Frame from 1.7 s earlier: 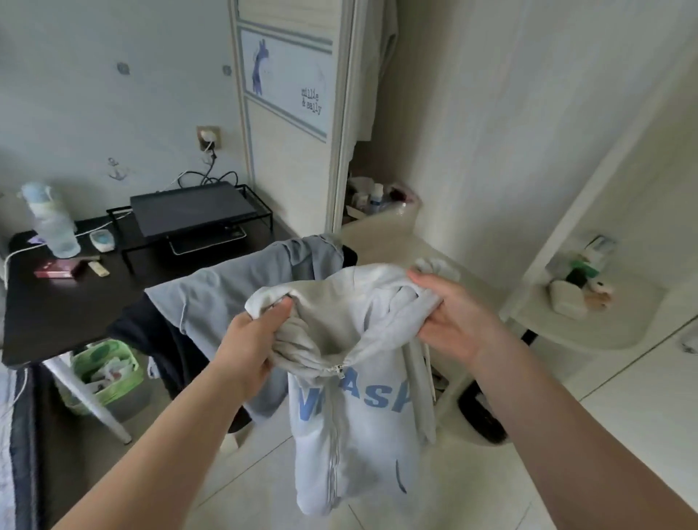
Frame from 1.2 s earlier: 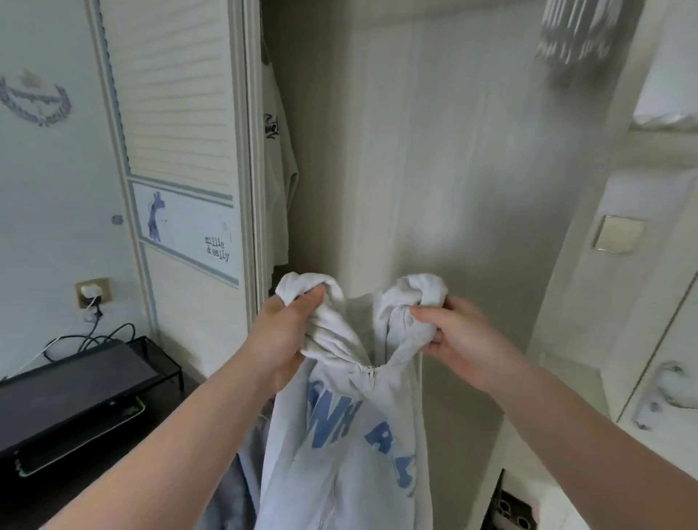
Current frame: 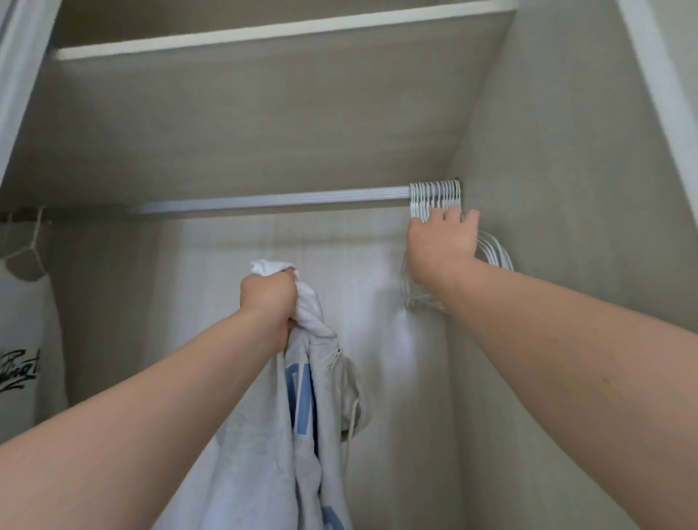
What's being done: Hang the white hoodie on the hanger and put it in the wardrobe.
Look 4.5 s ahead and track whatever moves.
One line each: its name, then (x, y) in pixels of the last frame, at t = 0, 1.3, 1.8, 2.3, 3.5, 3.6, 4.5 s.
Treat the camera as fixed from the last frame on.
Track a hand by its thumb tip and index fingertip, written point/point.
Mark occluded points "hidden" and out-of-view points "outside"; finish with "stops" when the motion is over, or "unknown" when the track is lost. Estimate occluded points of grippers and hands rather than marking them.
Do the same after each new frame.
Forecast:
white zip hoodie with blue letters: (286, 421) (30, 419) hidden hidden hidden hidden hidden
white wire hanger: hidden (370, 118) (101, 109) hidden hidden hidden hidden
left hand: (291, 272)/(290, 276) (71, 53)/(68, 43) unknown
right hand: (427, 246)/(425, 222) (377, 179)/(394, 178) outside unknown

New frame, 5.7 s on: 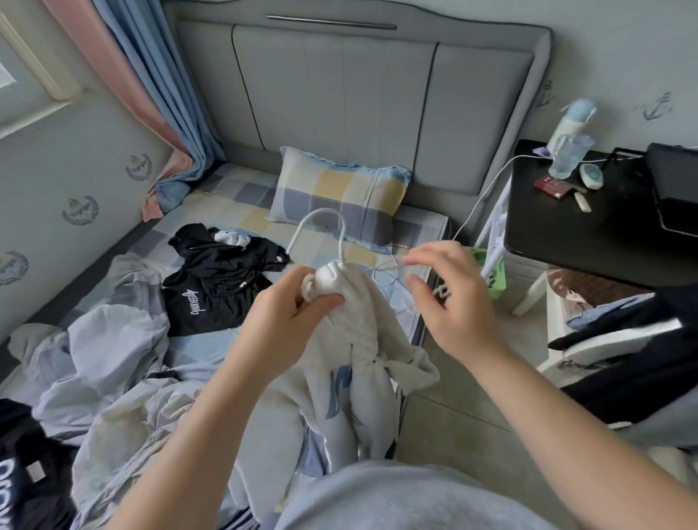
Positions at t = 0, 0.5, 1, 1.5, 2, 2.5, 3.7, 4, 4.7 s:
white zip hoodie with blue letters: (344, 372) (331, 365) (333, 378) (351, 380) (373, 373) (367, 378) (359, 367) (359, 373) (360, 365)
white wire hanger: (347, 268) (337, 245) (313, 280) (372, 286) (367, 261) (392, 286) (383, 269) (374, 275) (373, 262)
left hand: (339, 299)/(328, 300) (322, 274)/(316, 278) (297, 316)/(272, 338) (339, 319)/(339, 304) (288, 294)/(290, 302) (294, 273)/(291, 287) (239, 251)/(242, 268) (286, 263)/(275, 277) (304, 246)/(294, 246)
right hand: (409, 273)/(403, 266) (359, 363)/(367, 365) (463, 321)/(445, 318) (387, 303)/(380, 316) (427, 300)/(395, 304) (405, 298)/(375, 301) (374, 273)/(405, 299) (367, 277)/(401, 302) (349, 265)/(382, 291)

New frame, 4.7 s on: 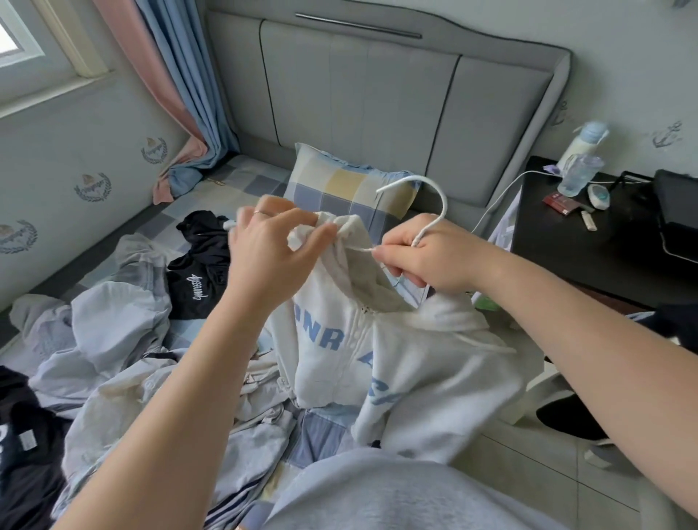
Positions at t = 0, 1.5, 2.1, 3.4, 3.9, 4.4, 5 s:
white zip hoodie with blue letters: (376, 344) (345, 345) (354, 342) (568, 359) outside outside outside
white wire hanger: (398, 246) (368, 245) (379, 261) (629, 288) outside outside hidden
left hand: (331, 226)/(320, 227) (320, 256)/(311, 263) (327, 267)/(315, 282) (564, 272)/(544, 275) outside outside outside
right hand: (374, 247)/(404, 274) (435, 285)/(397, 258) (441, 213)/(438, 229) outside outside unknown

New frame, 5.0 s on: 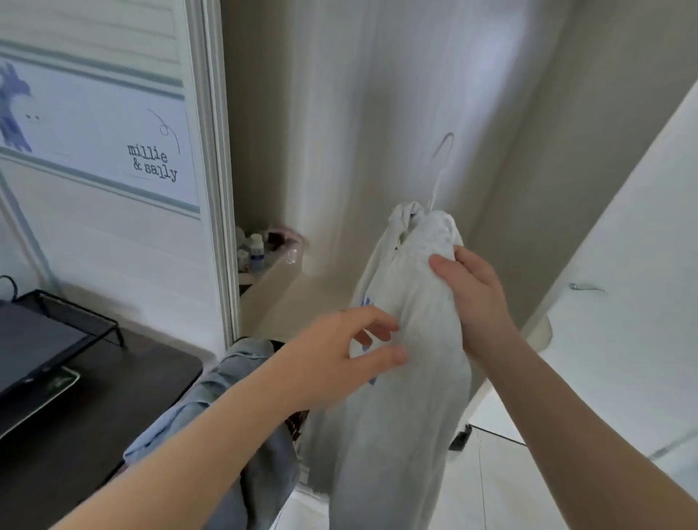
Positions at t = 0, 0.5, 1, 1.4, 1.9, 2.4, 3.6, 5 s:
white zip hoodie with blue letters: (401, 377) (339, 155) (372, 11) outside outside outside outside hidden
white wire hanger: (432, 202) outside outside outside outside outside outside hidden
left hand: (406, 351)/(404, 328) (395, 111)/(378, 94) outside outside outside outside outside unknown
right hand: (425, 257)/(421, 271) outside outside outside outside outside outside outside

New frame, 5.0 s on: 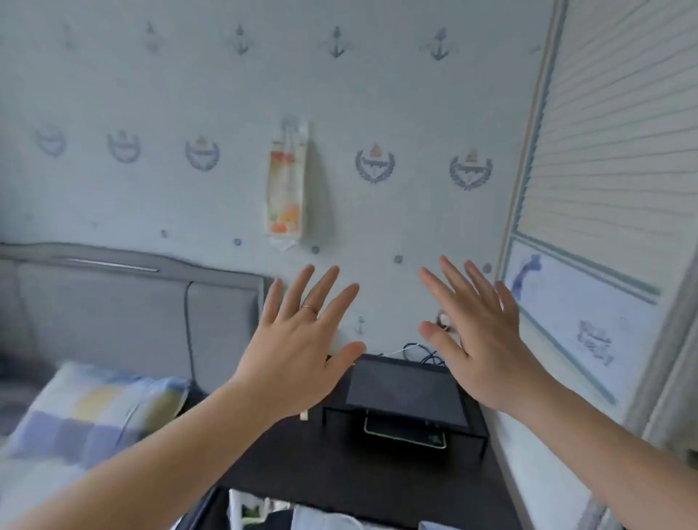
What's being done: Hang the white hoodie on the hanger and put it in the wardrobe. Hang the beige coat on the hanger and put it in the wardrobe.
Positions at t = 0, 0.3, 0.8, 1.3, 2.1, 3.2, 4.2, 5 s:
left hand: (363, 337)/(354, 275) outside/(5, 491) outside outside outside outside outside outside
right hand: (428, 320)/(421, 268) (98, 525)/(115, 444) outside outside outside outside outside outside

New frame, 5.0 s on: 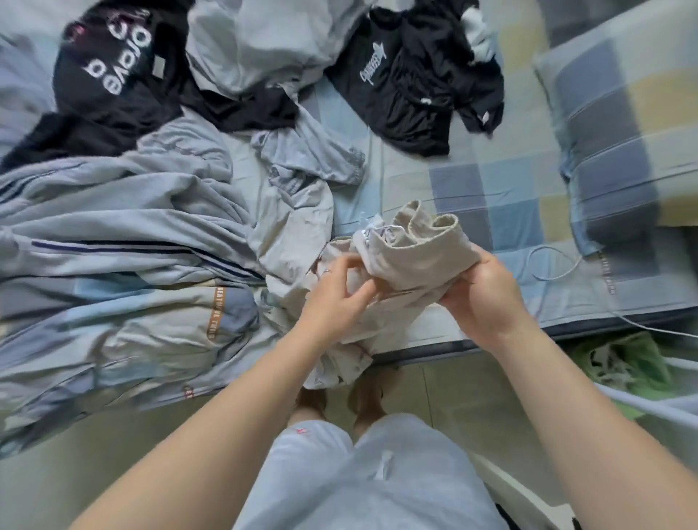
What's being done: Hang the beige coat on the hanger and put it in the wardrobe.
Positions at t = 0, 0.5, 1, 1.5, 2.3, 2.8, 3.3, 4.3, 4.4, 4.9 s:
beige coat: (354, 279) outside hidden hidden hidden outside outside outside outside outside
left hand: (384, 281)/(370, 262) outside unknown

